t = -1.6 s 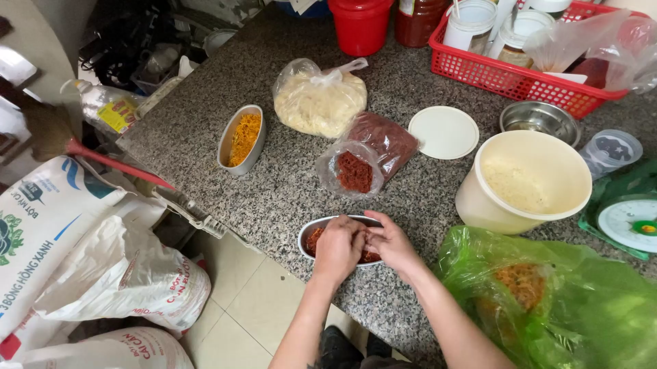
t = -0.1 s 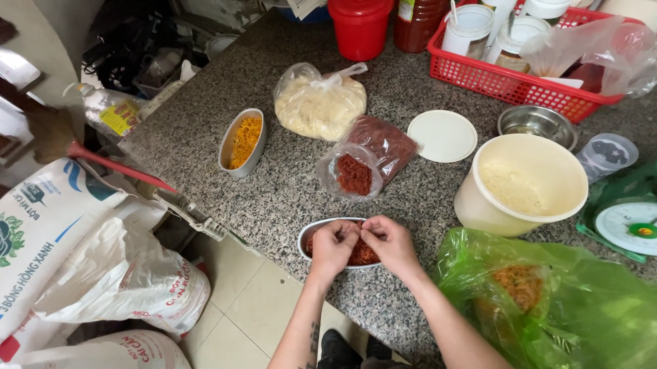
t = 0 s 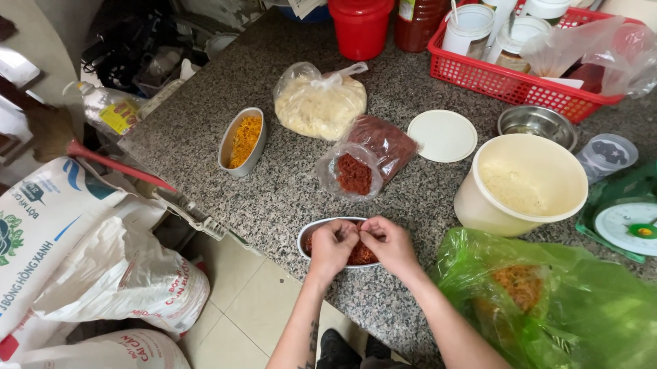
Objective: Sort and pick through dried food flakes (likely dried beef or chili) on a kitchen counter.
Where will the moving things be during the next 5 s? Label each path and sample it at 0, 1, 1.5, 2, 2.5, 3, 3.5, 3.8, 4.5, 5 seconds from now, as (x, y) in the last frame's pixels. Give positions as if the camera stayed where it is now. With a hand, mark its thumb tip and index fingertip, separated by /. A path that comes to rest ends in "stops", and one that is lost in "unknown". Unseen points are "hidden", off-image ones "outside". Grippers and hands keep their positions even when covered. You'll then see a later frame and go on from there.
left hand: (357, 235)/(358, 233) (350, 227)/(352, 228) (360, 240)/(360, 239) (360, 238)/(358, 237) (347, 237)/(350, 235) (359, 238)/(360, 236) (355, 244)/(354, 243) (362, 242)/(361, 241) (359, 243)/(357, 244) (340, 236)/(347, 236)
right hand: (359, 235)/(361, 229) (382, 222)/(379, 221) (366, 232)/(365, 229) (365, 236)/(361, 233) (376, 229)/(375, 227) (366, 236)/(363, 233) (377, 227)/(372, 228) (369, 231)/(366, 229) (363, 238)/(362, 235) (375, 235)/(371, 236)

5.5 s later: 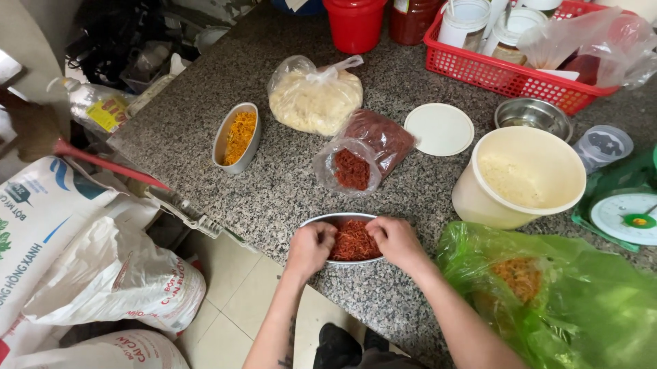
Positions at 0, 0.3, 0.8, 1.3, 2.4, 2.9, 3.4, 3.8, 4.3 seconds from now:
clump of red dried beef shreds: (352, 238) (346, 235) (345, 234) (345, 234) (345, 234) (345, 234) (349, 169) (346, 169) (362, 203)
left hand: (332, 239)/(336, 235) (327, 228)/(332, 227) (320, 191)/(325, 182) (345, 183)/(344, 174) (341, 186)/(341, 185) (337, 173)/(339, 175) (339, 166)/(344, 166) (325, 170)/(330, 168) (352, 206)/(362, 195)
right hand: (374, 232)/(367, 232) (365, 236)/(362, 233) (357, 181)/(350, 168) (352, 182)/(354, 166) (347, 178)/(355, 171) (354, 172)/(354, 171) (347, 172)/(355, 172) (352, 170)/(353, 174) (364, 184)/(360, 186)

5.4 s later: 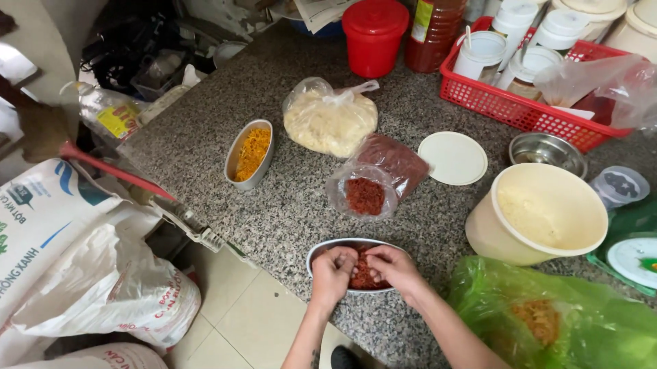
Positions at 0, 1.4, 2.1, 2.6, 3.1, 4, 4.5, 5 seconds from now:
right hand: (372, 265)/(365, 258) (369, 255)/(365, 250) (369, 253)/(365, 253) (372, 251)/(367, 251) (364, 257)/(361, 255) stops

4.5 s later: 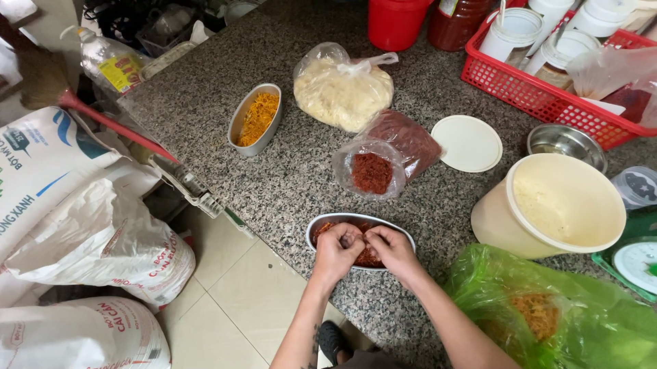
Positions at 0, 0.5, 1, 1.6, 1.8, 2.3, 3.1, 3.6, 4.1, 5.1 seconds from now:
clump of red dried beef shreds: (365, 243) (365, 243) (370, 247) (376, 251) (376, 250) (370, 245) (370, 243) (365, 247) stops
right hand: (371, 238)/(365, 240) (368, 237)/(366, 235) (370, 246)/(368, 241) (385, 241)/(380, 248) (388, 242)/(383, 250) (386, 239)/(379, 236) (376, 237)/(372, 229) (371, 240)/(369, 238) stops

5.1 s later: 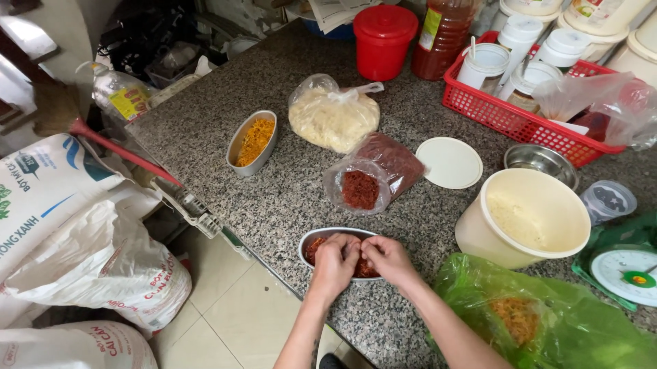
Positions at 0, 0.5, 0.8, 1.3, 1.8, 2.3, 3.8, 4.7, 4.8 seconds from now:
right hand: (366, 248)/(361, 248) (368, 247)/(362, 248) (364, 250)/(359, 251) (365, 250)/(362, 245) (371, 246)/(366, 248) (379, 238)/(368, 229) (366, 237)/(364, 235) (363, 244)/(361, 232) (366, 245)/(361, 235)

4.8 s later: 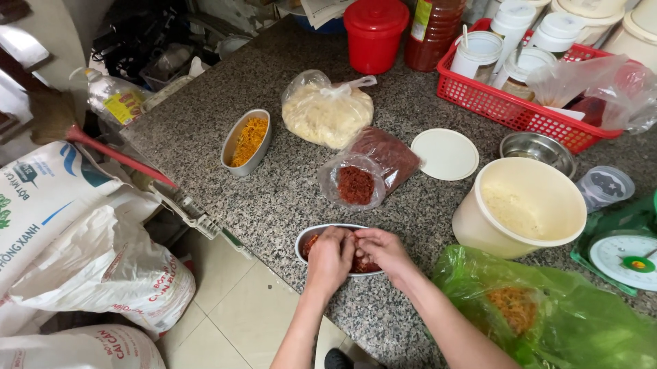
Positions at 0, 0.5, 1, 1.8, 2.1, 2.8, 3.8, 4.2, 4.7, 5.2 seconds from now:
left hand: (352, 241)/(351, 244) (354, 243)/(352, 246) (343, 239)/(345, 242) (332, 234)/(336, 239) (347, 239)/(348, 240) (345, 238)/(347, 241) (338, 246)/(341, 243) (338, 243)/(345, 237) (351, 243)/(351, 243) (355, 242)/(352, 240)
right hand: (361, 244)/(357, 234) (367, 241)/(360, 228) (373, 241)/(364, 231) (359, 245)/(356, 247) (352, 249)/(351, 240) (357, 247)/(355, 240) (359, 253)/(360, 248) (373, 240)/(361, 229) (366, 236)/(358, 225) (361, 240)/(360, 237)

